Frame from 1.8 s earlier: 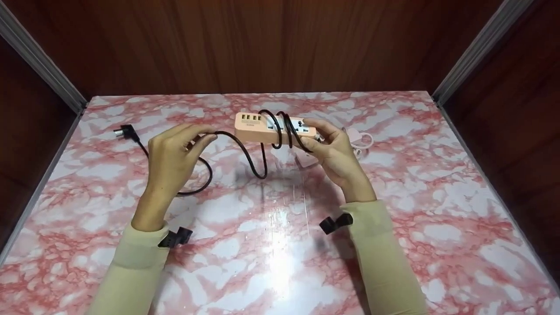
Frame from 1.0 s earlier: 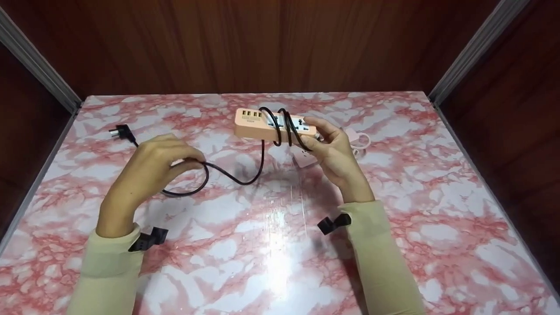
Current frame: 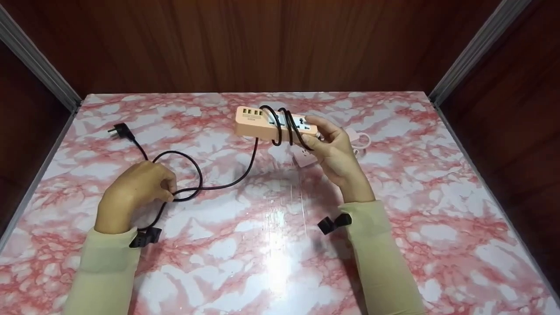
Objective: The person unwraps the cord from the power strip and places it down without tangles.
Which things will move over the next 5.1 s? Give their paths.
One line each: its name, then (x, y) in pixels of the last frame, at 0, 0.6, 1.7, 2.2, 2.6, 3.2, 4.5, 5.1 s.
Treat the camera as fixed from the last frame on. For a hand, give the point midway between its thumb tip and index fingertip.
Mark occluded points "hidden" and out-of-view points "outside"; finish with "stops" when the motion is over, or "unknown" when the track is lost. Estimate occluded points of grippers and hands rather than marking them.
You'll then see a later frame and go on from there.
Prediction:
left hand: (178, 196) (197, 175) (266, 159) (265, 155) (263, 155) (250, 143) (222, 119) (221, 124)

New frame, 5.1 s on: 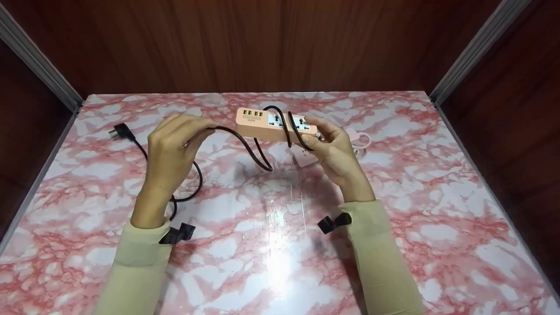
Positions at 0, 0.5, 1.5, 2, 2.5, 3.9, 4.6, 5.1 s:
left hand: (221, 124) (209, 140) (186, 157) (194, 165) (221, 191) (257, 160) (245, 164) (238, 143)

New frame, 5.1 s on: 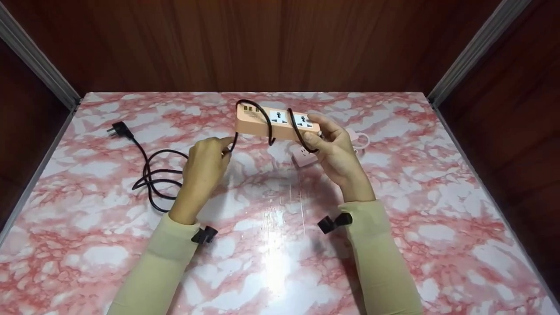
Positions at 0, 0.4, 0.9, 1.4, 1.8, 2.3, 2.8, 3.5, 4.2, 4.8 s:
left hand: (237, 143) (229, 131) (225, 119) (223, 123) (223, 140) (212, 156) (199, 175) (181, 193) (246, 164) (275, 162)

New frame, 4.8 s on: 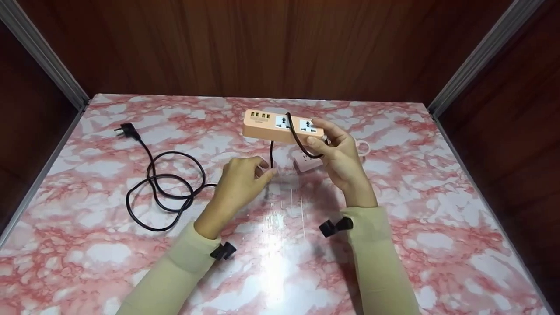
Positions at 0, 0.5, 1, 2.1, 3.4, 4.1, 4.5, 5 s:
orange power strip with black cord: (283, 128) (283, 127) (288, 123) (286, 125) (284, 130) (278, 132) (262, 127) (234, 136)
left hand: (278, 167) (278, 172) (267, 160) (238, 131) (224, 115) (194, 165) (184, 199) (175, 227)
right hand: (314, 127) (316, 127) (320, 125) (318, 127) (314, 129) (307, 130) (286, 125) (257, 130)

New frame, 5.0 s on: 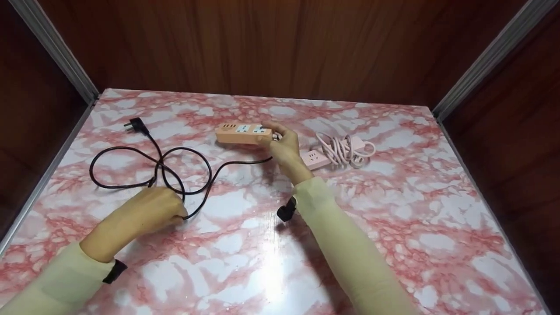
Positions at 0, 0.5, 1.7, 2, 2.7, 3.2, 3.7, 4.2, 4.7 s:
orange power strip with black cord: (244, 134) (232, 138) (204, 141) stops
left hand: (183, 221) (173, 231) (165, 228) (165, 227) (212, 179) (244, 157) (271, 152) (285, 158) (286, 163)
right hand: (264, 129) (257, 134) (234, 139) (238, 135) (332, 122) (377, 126) (372, 135) (364, 139) (360, 143)

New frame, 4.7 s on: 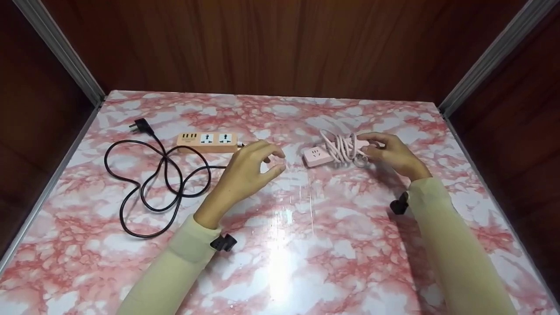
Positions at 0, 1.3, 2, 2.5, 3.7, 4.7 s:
pink power strip with pink cord: (335, 150) (334, 149) (333, 144) (341, 125) (334, 121) (328, 120)
left hand: (289, 161) (294, 169) (287, 161) (266, 144) (260, 138) (271, 139)
right hand: (364, 141) (358, 149) (359, 140) (373, 124) (371, 122) (369, 122)

